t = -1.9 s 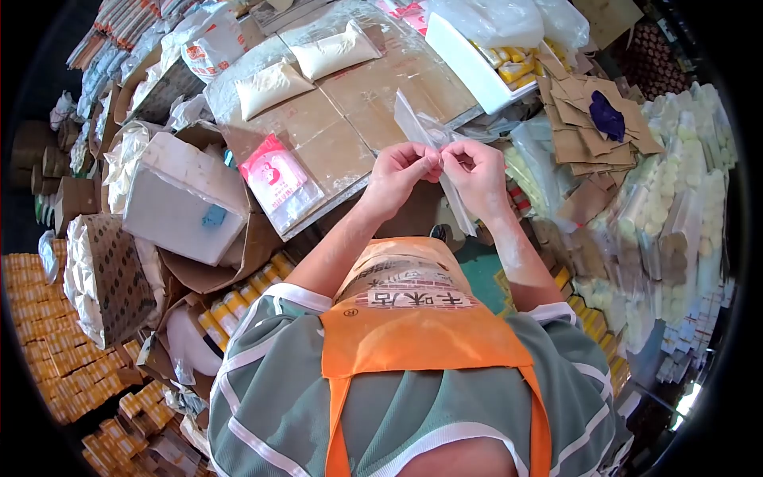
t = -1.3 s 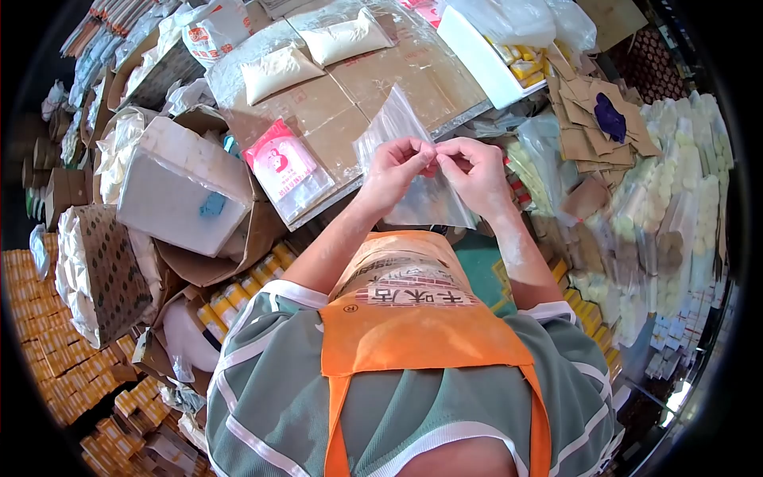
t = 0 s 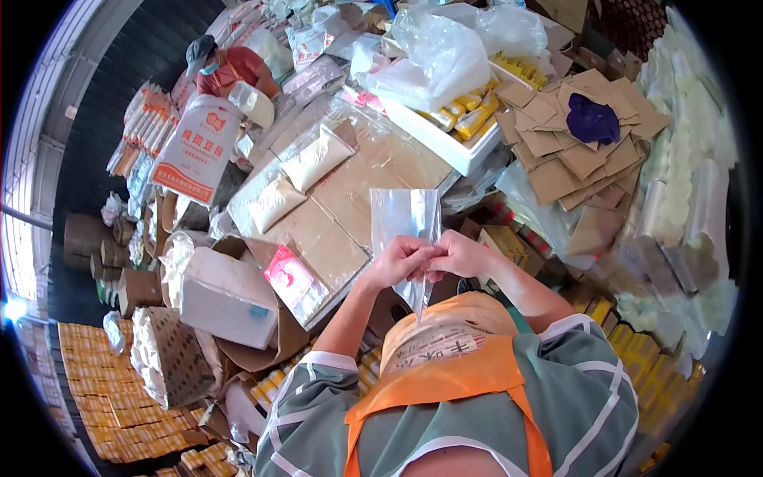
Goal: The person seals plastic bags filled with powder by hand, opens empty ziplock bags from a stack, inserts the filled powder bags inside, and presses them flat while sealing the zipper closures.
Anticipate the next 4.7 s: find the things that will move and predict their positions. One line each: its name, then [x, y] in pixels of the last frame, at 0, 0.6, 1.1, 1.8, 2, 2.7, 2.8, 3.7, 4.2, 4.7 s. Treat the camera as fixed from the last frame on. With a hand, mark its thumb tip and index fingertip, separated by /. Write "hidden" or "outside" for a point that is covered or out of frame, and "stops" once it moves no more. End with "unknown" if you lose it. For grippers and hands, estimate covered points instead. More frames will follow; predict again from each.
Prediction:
clear ziplock bag with red seal line: [405, 233] [428, 207] [363, 207] [288, 288] [291, 283] [317, 304] [313, 298] [300, 281] [293, 208] [278, 278]
left hand: [434, 248]/[439, 261] [449, 222]/[441, 254] [362, 244]/[359, 239] [281, 292]/[286, 297] [280, 299]/[285, 303] [305, 285]/[307, 280] [290, 275]/[292, 273] [300, 300]/[299, 276] [275, 239]/[273, 230] [280, 303]/[290, 308]
right hand: [424, 265]/[421, 273] [444, 239]/[451, 256] [363, 237]/[357, 232] [274, 281]/[273, 273] [296, 313]/[297, 302] [326, 336]/[327, 331] [347, 332]/[346, 325] [293, 282]/[286, 276] [311, 227]/[301, 201] [278, 172]/[280, 161]

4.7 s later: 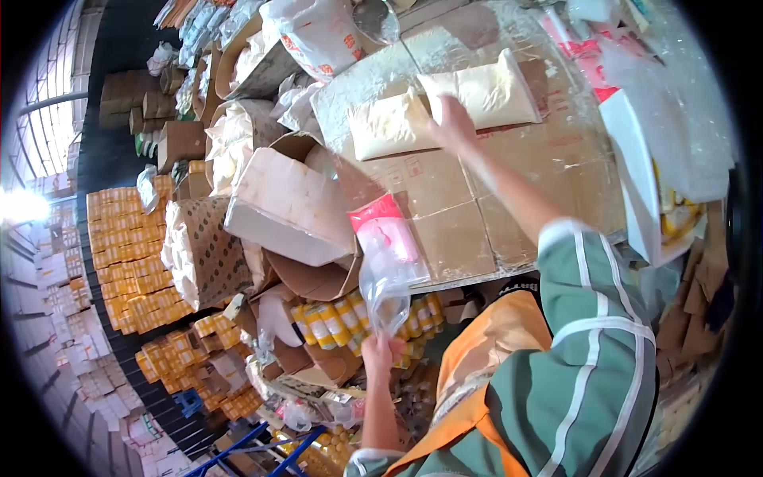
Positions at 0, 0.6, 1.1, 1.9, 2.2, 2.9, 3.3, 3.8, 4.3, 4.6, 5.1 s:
clear ziplock bag with red seal line: [386, 284] [410, 297] [382, 224] [432, 177] [440, 169] [431, 167] [446, 164] [496, 156] [484, 151] [499, 153] [495, 152]
plastic bag of white powder: [483, 95] [487, 106] [517, 178] [535, 183] [529, 187] [546, 203] [541, 205] [533, 208] [519, 219] [510, 208] [520, 208]
left hand: [384, 331]/[394, 335] [417, 319]/[430, 325] [380, 264]/[391, 273] [454, 210]/[443, 203] [462, 193]/[457, 191] [457, 192]/[448, 174] [474, 173]/[470, 178] [503, 179]/[498, 184] [528, 144]/[527, 139] [533, 177]/[537, 172] [479, 185]/[476, 175]
right hand: [431, 117]/[439, 96] [473, 140]/[468, 136] [535, 191]/[536, 161] [518, 168]/[520, 161] [512, 160]/[510, 163] [556, 190]/[555, 180] [554, 195]/[554, 186] [544, 185]/[539, 179] [530, 182]/[527, 168] [521, 175]/[527, 161] [539, 157]/[539, 155]

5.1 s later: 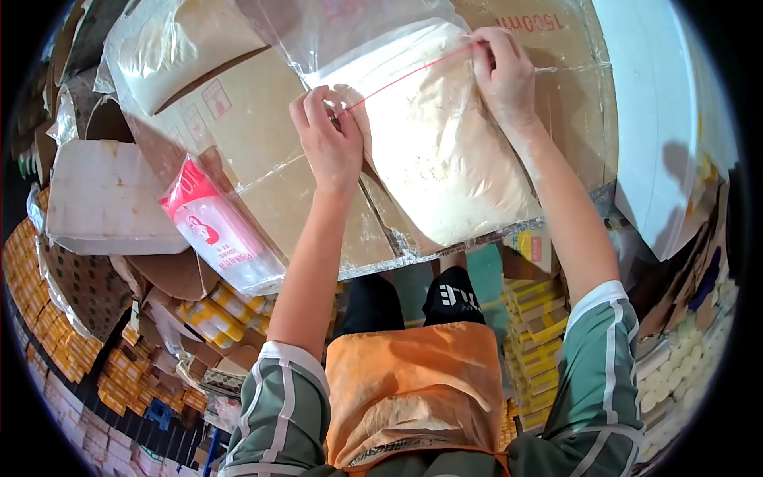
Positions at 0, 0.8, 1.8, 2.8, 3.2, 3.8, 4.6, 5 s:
clear ziplock bag with red seal line: [370, 36] [405, 49] [418, 83] [397, 234] [393, 311] [378, 296] [392, 218] [403, 182]
plastic bag of white powder: [432, 137] [451, 139] [442, 152] [395, 227] [393, 311] [378, 296] [394, 224] [405, 188]
left hand: [340, 110]/[329, 90] [396, 106]/[410, 92] [387, 162]/[377, 157] [300, 259]/[316, 276] [309, 317]/[333, 319] [253, 293]/[251, 276] [371, 296]/[357, 274] [388, 250]/[386, 215]
right hand: [477, 45]/[480, 40] [481, 72]/[488, 75] [505, 130]/[508, 124] [515, 180]/[530, 239] [480, 329]/[502, 350] [541, 265]/[526, 239] [420, 223]/[410, 193] [411, 125]/[416, 132]

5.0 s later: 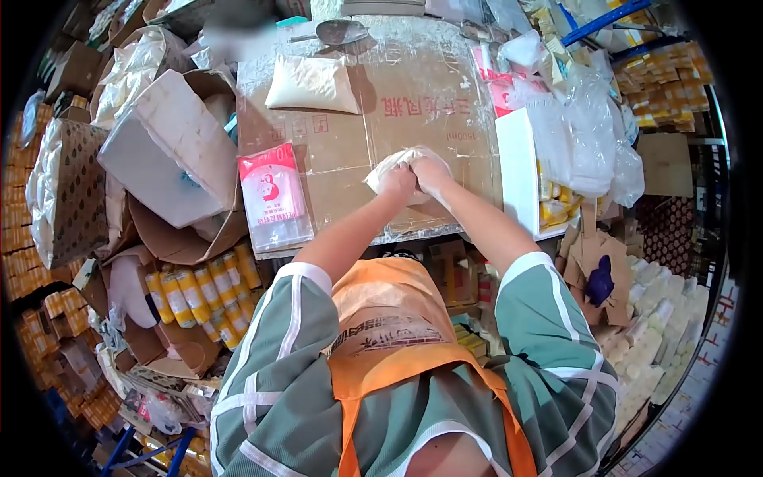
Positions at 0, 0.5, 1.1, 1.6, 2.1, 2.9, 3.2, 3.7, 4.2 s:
clear ziplock bag with red seal line: [409, 174] [409, 178] [413, 181] [421, 191] [418, 187] [411, 179] [413, 180] stops
plastic bag of white powder: [409, 176] [409, 180] [413, 181] [423, 191] [418, 187] [413, 180] [415, 181] stops
left hand: [408, 184]/[406, 177] [411, 203]/[404, 184] [381, 188]/[374, 185] [383, 207]/[371, 208] [425, 194]/[413, 191] [439, 166]/[432, 162] [433, 162]/[427, 162] [434, 155]/[429, 160] [439, 164]/[434, 169]
right hand: [413, 159]/[410, 166] [418, 190]/[423, 188] [444, 183]/[444, 176] [455, 187]/[460, 183] [442, 179]/[445, 176] [446, 163]/[441, 168] [445, 158]/[442, 165] stops

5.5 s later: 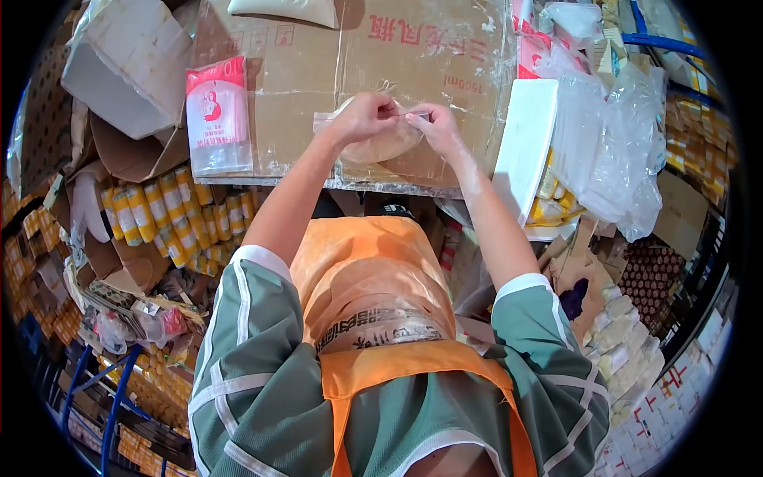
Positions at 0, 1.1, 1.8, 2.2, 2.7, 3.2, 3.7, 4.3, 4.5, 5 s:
clear ziplock bag with red seal line: [373, 131] [363, 130] [351, 63] [339, 60] [344, 73] [358, 93] [211, 9] hidden hidden hidden
plastic bag of white powder: [376, 132] [363, 130] [354, 69] [341, 63] [346, 76] [359, 96] [212, 11] hidden hidden hidden
left hand: [395, 120]/[393, 116] [300, 136]/[295, 135] [350, 57]/[350, 35] [333, 67]/[329, 42] [337, 100]/[328, 102] [343, 94]/[360, 99] [176, 30]/[201, 16] [175, 134]/[176, 131] [222, 158]/[196, 144] [224, 165]/[200, 157]
right hand: [407, 116]/[405, 115] [409, 114]/[412, 117] [389, 27]/[390, 11] [337, 57]/[336, 33] [369, 84]/[391, 63] [373, 110]/[370, 99] [246, 27]/[246, 4] [187, 96]/[186, 95] [277, 156]/[274, 154] [356, 193]/[351, 192]

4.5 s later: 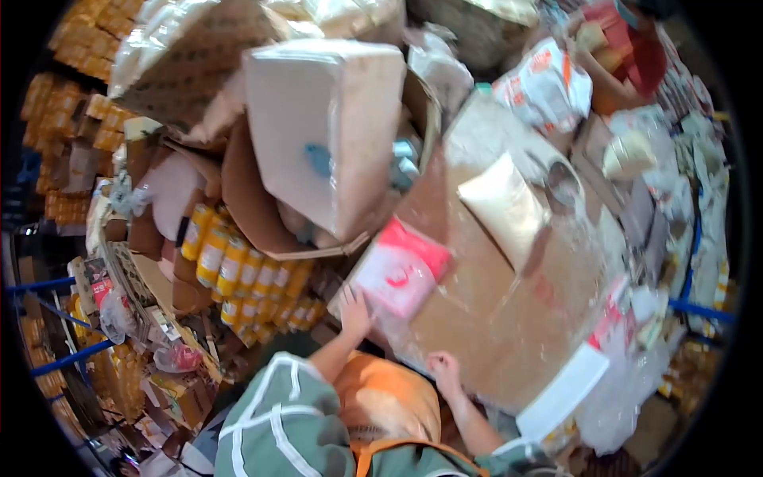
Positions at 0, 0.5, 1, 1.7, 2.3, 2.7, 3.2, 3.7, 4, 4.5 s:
pink-labelled pack of ziplock bags: [393, 277] [393, 277] [398, 275] [404, 274] [419, 335] [442, 369] [494, 424] [462, 414] [467, 420] [466, 413]
left hand: [374, 313]/[357, 285] [372, 320]/[357, 301] [385, 322]/[389, 316] [382, 325]/[387, 321] [430, 359]/[422, 366] [460, 401]/[452, 401] [506, 475]/[505, 471] [467, 396]/[463, 386] [454, 397]/[448, 392] [457, 388]/[454, 387]
right hand: [433, 354]/[431, 351] [467, 401]/[464, 399] [475, 433]/[473, 432] [456, 435]/[455, 430] [431, 371]/[435, 361] [441, 378]/[449, 368] [521, 432]/[517, 417] [499, 445]/[490, 427] [501, 460]/[498, 440] [503, 459]/[501, 442]

